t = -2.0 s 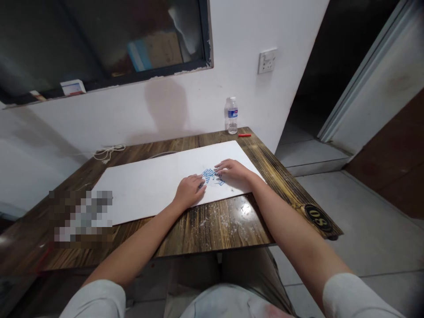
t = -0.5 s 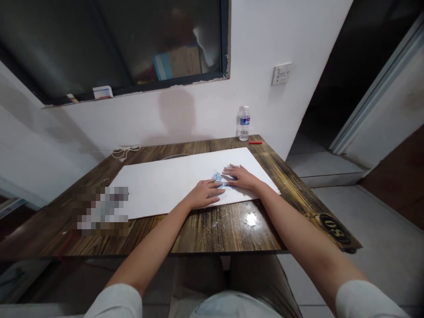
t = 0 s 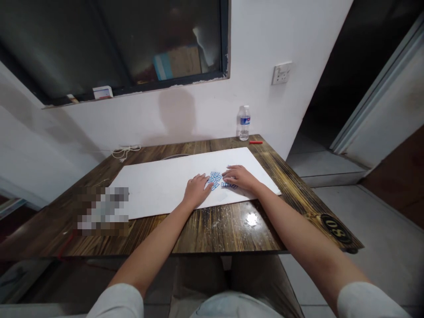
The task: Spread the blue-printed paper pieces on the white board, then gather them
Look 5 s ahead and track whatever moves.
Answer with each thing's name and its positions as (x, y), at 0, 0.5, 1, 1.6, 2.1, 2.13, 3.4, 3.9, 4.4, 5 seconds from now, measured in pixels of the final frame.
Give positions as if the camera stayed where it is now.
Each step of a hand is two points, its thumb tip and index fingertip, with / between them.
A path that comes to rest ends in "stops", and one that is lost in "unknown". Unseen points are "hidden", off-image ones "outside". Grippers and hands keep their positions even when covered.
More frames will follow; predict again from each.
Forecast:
left hand: (212, 183)/(211, 177) (211, 182)/(207, 176) (211, 182)/(210, 183) (209, 182)/(210, 183) (215, 189)/(217, 182) (215, 188)/(217, 182) (206, 179)/(206, 178) (206, 181)/(203, 175) (203, 183)/(200, 176) (199, 181)/(199, 179)
right hand: (223, 180)/(220, 179) (222, 180)/(221, 182) (219, 187)/(214, 182) (219, 188)/(214, 182) (218, 182)/(217, 184) (218, 182)/(217, 183) (221, 177)/(218, 174) (225, 170)/(224, 173) stops

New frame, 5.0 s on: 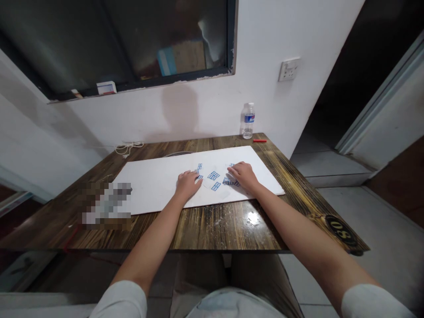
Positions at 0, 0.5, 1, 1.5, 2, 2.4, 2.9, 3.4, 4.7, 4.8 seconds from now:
blue-printed paper piece: (227, 181) (227, 181) (227, 181) (227, 181) (226, 180) (227, 180) hidden hidden (236, 181) (236, 181)
left hand: (201, 179)/(201, 176) (199, 177)/(197, 175) (200, 177)/(196, 172) (201, 177)/(200, 173) (210, 185)/(213, 184) (212, 186)/(212, 190) (218, 194)/(224, 184) (217, 193)/(224, 189) (219, 193)/(220, 193) (221, 195)/(224, 190)
right hand: (228, 168)/(228, 173) (228, 168)/(229, 174) (229, 168)/(229, 174) (232, 169)/(228, 176) (229, 176)/(225, 176) (230, 174)/(229, 178) (226, 181)/(222, 181) (225, 179)/(221, 179) (237, 181)/(233, 166) (237, 184)/(232, 166)

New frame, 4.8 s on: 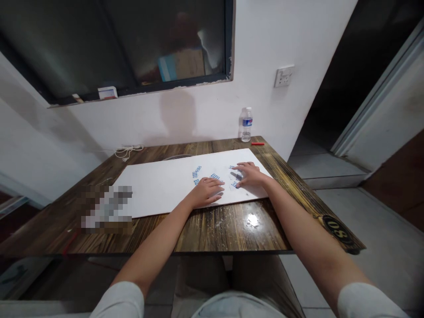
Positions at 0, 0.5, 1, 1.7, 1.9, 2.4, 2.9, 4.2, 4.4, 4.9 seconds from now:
blue-printed paper piece: (236, 183) (239, 179) (241, 179) (243, 179) (242, 180) hidden hidden (245, 182) stops
left hand: (221, 197)/(224, 192) (231, 205)/(233, 194) (227, 196)/(227, 190) (225, 195)/(225, 190) (224, 195)/(224, 190) (223, 193)/(223, 191) (225, 198)/(230, 188) (225, 197)/(226, 185) (225, 197)/(226, 185) (226, 200)/(228, 186)
right hand: (237, 187)/(232, 169) (247, 188)/(239, 167) (236, 177)/(241, 163) (233, 183)/(238, 163) (234, 179)/(236, 164) (233, 176)/(229, 176) (232, 176)/(230, 179) (238, 177)/(233, 180) (241, 175)/(238, 179) (246, 173)/(239, 175)

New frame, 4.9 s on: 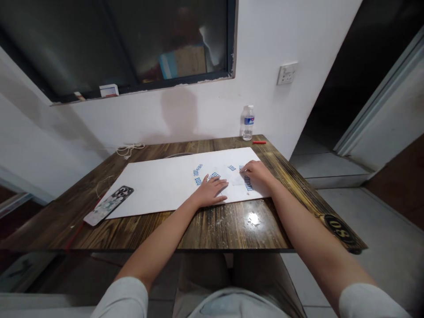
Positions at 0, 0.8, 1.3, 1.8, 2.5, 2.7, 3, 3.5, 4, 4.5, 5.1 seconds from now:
blue-printed paper piece: hidden hidden hidden hidden (212, 188) (213, 188) (215, 187) (214, 187) (213, 187) (211, 180) (211, 178)
left hand: (227, 198)/(229, 184) (228, 202)/(233, 186) (224, 193)/(228, 184) (222, 188)/(224, 182) (206, 182)/(213, 180) (208, 183)/(215, 183) (210, 184)/(218, 182) (210, 183)/(216, 183) (211, 181)/(214, 180) (214, 188)/(214, 186) (212, 188)/(213, 188)
right hand: (247, 171)/(241, 173) (232, 176)/(227, 175) (232, 176)/(230, 179) (230, 180)/(228, 179) (233, 175)/(234, 182) (230, 175)/(225, 175) (221, 188)/(214, 178) (223, 182)/(219, 178) (225, 180)/(222, 177) (226, 174)/(224, 175) (227, 173)/(227, 175)

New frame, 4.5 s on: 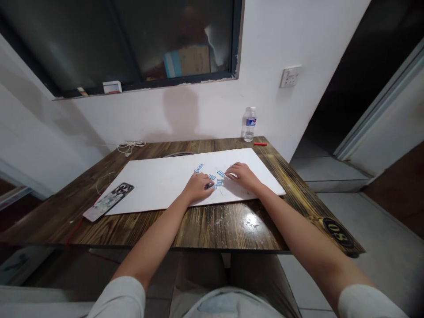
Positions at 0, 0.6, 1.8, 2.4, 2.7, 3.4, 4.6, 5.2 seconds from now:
blue-printed paper piece: (219, 183) (219, 183) (220, 183) (219, 183) (225, 176) (213, 178) (203, 173) (205, 174)
blue-printed paper piece: (248, 178) (248, 178) (248, 178) (248, 178) (248, 178) (248, 178) (248, 179) (233, 169)
left hand: (213, 188)/(214, 185) (212, 187)/(213, 187) (209, 179)/(210, 178) (207, 174)/(208, 179) (209, 175)/(209, 181) (213, 175)/(213, 182) (204, 171)/(204, 174) (206, 173)/(206, 175)
right hand: (226, 175)/(224, 175) (227, 173)/(227, 175) (223, 182)/(219, 181) (222, 184)/(223, 185) (224, 174)/(221, 176) (218, 181)/(215, 183) (248, 184)/(248, 178) (232, 169)/(230, 169)

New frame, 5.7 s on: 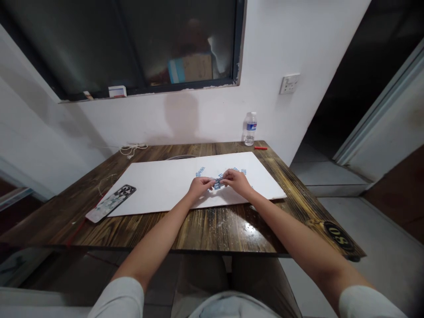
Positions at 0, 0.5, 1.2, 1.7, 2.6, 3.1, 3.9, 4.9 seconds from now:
blue-printed paper piece: (251, 189) (251, 189) (251, 189) (250, 187) (249, 183) (221, 182) hidden hidden
left hand: (216, 181)/(215, 186) (217, 184)/(216, 186) (218, 183)/(216, 185) (217, 182)/(215, 184) (217, 182)/(212, 186) (218, 186)/(215, 190) (216, 182)/(213, 185) (213, 177)/(210, 179)
right hand: (219, 181)/(224, 180) (216, 182)/(222, 183) (216, 182)/(222, 183) (219, 179)/(223, 180) (250, 185)/(250, 184) (218, 184)/(224, 179) (232, 171)/(234, 172) (247, 171)/(244, 173)

